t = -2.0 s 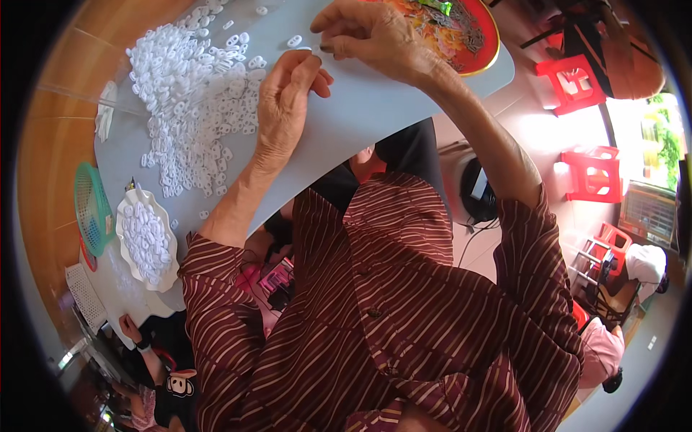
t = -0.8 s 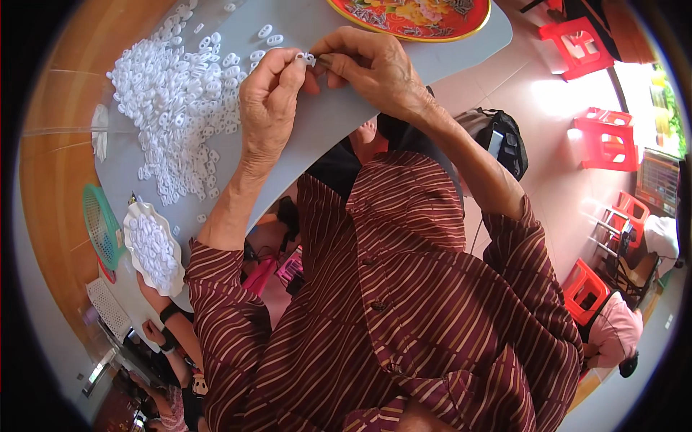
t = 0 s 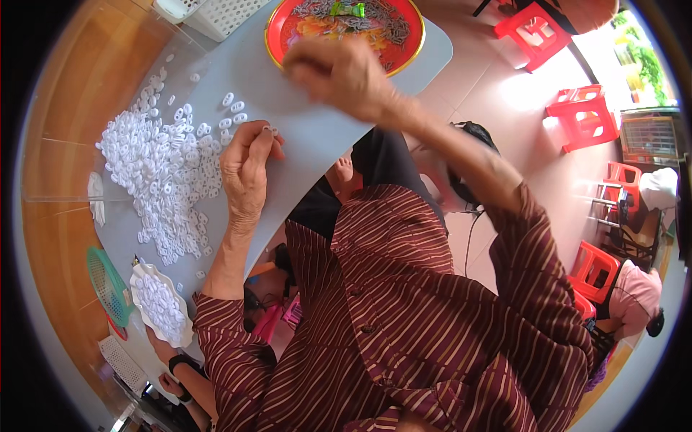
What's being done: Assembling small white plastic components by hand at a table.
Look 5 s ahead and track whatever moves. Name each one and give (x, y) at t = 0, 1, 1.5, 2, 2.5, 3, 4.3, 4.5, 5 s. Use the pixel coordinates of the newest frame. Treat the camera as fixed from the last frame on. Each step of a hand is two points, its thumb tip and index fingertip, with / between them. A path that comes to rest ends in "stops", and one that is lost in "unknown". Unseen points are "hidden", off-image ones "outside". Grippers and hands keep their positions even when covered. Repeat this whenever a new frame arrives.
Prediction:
white oval plastic cap: (240, 118) (240, 118) (240, 118) (240, 118) (240, 118) (240, 118) (240, 118) (239, 116) (261, 114)
left hand: (263, 131)/(272, 131) (269, 133)/(276, 134) (269, 129)/(277, 131) (275, 129)/(280, 132) (277, 130)/(280, 134) (282, 132)/(285, 133) (233, 126)/(236, 108) (237, 123)/(239, 104) (256, 115)/(261, 107)
right hand: (297, 70)/(292, 64) (331, 37)/(333, 35) (304, 72)/(306, 58) (289, 114)/(282, 102) (292, 119)/(284, 99) (286, 121)/(281, 108) (285, 121)/(287, 119) (286, 126)/(288, 120) (292, 105)/(288, 105)

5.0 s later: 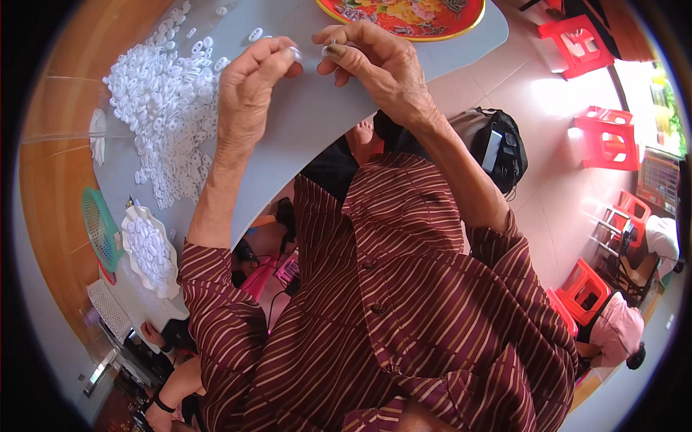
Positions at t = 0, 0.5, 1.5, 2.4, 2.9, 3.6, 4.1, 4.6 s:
flat white plastic plate with two holes: hidden hidden (326, 59) (321, 52) (318, 68) (318, 67) (316, 73) (318, 75)
white oval plastic cap: (294, 53) (313, 59) (305, 54) (312, 54) (313, 56) (317, 57) (316, 61) (317, 64)
left hand: (287, 53)/(294, 47) (302, 68)/(307, 45) (288, 54)/(298, 37) (305, 41)/(314, 41) (300, 53)/(302, 60) (305, 55)/(306, 57) (303, 57)/(303, 55) (304, 61)/(302, 54)
right hand: (332, 48)/(326, 48) (332, 52)/(324, 53) (328, 62)/(324, 45) (331, 65)/(328, 39) (321, 79)/(317, 42) (321, 76)/(318, 49) (314, 86)/(311, 49) (314, 87)/(312, 54)

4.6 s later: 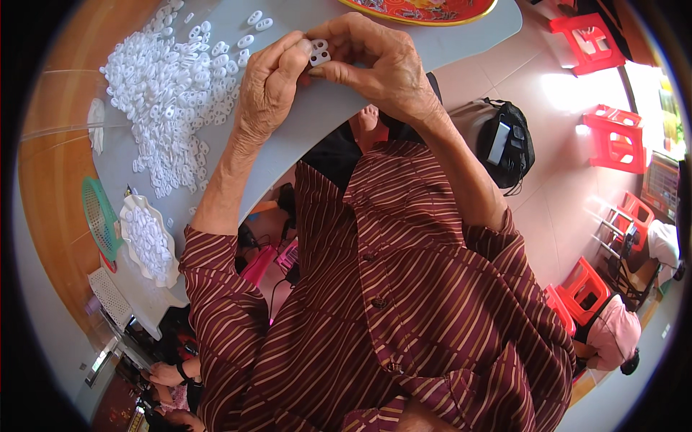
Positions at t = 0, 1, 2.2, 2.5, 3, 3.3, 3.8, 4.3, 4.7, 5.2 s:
left hand: (306, 44)/(304, 37) (306, 44)/(306, 40) (308, 42)/(308, 48) (320, 53)/(311, 68) (334, 49)/(334, 66) (330, 49)/(332, 66) (321, 44)/(326, 66) (340, 74)/(334, 75) (342, 77)/(332, 78) (351, 72)/(339, 75)
right hand: (316, 70)/(314, 37) (317, 66)/(322, 41) (323, 62)/(324, 44) (337, 54)/(334, 43) outside (264, 6)/(255, 3) (274, 4)/outside (293, 30)/(286, 29) outside outside

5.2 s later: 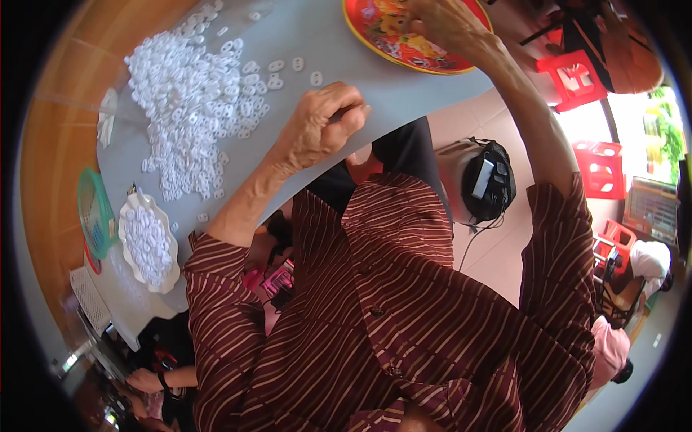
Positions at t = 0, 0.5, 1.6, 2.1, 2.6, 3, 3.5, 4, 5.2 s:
flat white plastic plate with two holes: hidden hidden hidden (261, 110) (267, 108) (287, 97) (316, 74) (317, 79) (323, 88)
left hand: (364, 108)/(352, 110) (333, 118)/(330, 115) (255, 83)/(261, 75) (251, 119)/(253, 106) (257, 118)/(262, 105) (278, 104)/(279, 96) (312, 83)/(309, 79) (310, 81)/(315, 81) (315, 88)/(313, 95)
right hand: (416, 20)/(416, 13) (333, 73)/(337, 70) (329, 86)/(326, 77) (330, 83)/(325, 74) (328, 85)/(321, 76) (328, 83)/(321, 73) (331, 76)/(325, 73) (331, 68)/(324, 57) (329, 74)/(322, 61)

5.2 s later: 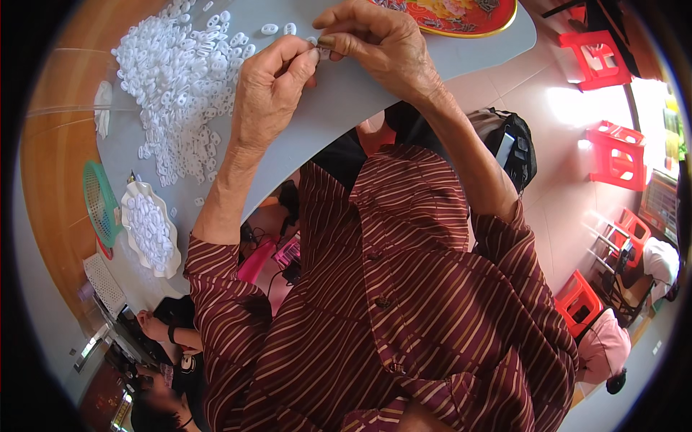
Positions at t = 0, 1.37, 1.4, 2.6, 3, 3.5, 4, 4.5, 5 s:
flat white plastic plate with two holes: (322, 53) (323, 54) (323, 54) (320, 49) (311, 43) (311, 45) (319, 48) stops
white oval plastic cap: (290, 29) (290, 29) (290, 29) (290, 29) (290, 29) (290, 32) (304, 32) (320, 36) (314, 32)
left hand: (314, 54)/(313, 62) (316, 55)/(321, 56) (316, 55)/(321, 56) (319, 55)/(324, 55) (277, 30)/(281, 23) (285, 37)/(289, 24) (293, 26)/(309, 30) (317, 35)/(316, 48) (304, 31)/(313, 45)
right hand: (329, 37)/(321, 24) (323, 39)/(320, 36) (323, 39)/(321, 36) (325, 39)/(329, 41) (326, 37)/(326, 32) (325, 45)/(324, 39) (329, 44)/(323, 29) (330, 49)/(323, 26) (334, 44)/(324, 20)

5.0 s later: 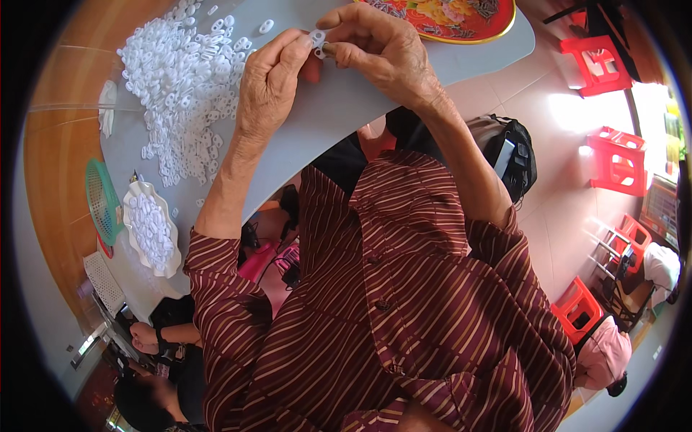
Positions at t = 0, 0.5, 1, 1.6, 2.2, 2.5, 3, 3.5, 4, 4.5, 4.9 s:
white oval plastic cap: (317, 38) (320, 40) (320, 44) (324, 49) (327, 53) (325, 55) (326, 45) hidden hidden hidden hidden
left hand: (308, 36)/(316, 50) (313, 42)/(318, 51) (307, 42)/(312, 53) (310, 46)/(308, 52) (310, 48)/(310, 61) (306, 49)/(309, 62) (309, 52)/(311, 60) (349, 80)/(346, 88) (360, 89)/(359, 87) stops
right hand: (336, 50)/(327, 26) (342, 49)/(330, 22) (323, 68)/(317, 38) (322, 70)/(322, 50) (324, 68)/(328, 51) (325, 65)/(322, 52) (329, 51)/(328, 49) outside (262, 32)/(252, 33) (257, 38)/(263, 37) (258, 39)/(264, 33)

